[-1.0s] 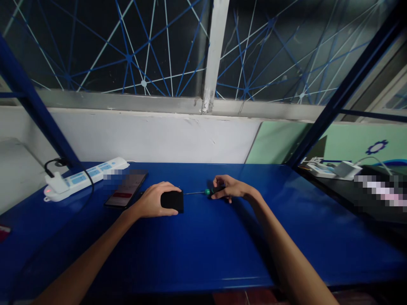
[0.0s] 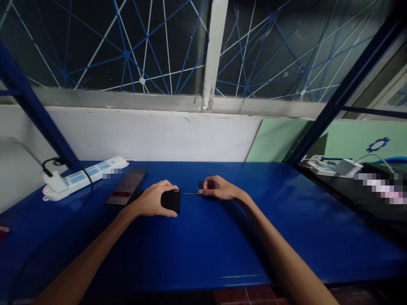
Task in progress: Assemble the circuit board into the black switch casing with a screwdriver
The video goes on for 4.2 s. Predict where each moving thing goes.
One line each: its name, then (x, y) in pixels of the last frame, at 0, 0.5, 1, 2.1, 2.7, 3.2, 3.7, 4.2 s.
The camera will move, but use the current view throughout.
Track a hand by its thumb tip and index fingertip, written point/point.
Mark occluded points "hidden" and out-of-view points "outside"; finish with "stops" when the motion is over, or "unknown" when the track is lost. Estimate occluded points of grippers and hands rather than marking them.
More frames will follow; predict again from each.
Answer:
right hand: (200, 193)/(206, 192) (200, 194)/(208, 200) (200, 196)/(205, 197) (201, 199)/(206, 191) (202, 199)/(205, 190) (201, 188)/(211, 196) (200, 194)/(210, 197) (201, 195)/(207, 194)

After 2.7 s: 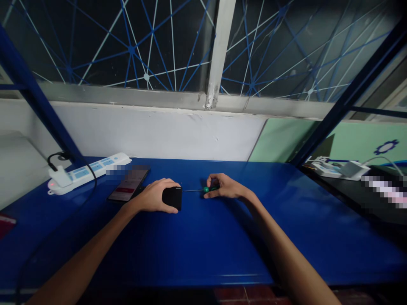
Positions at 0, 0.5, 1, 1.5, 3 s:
right hand: (204, 197)/(208, 189) (203, 186)/(213, 194) (202, 192)/(212, 195) stops

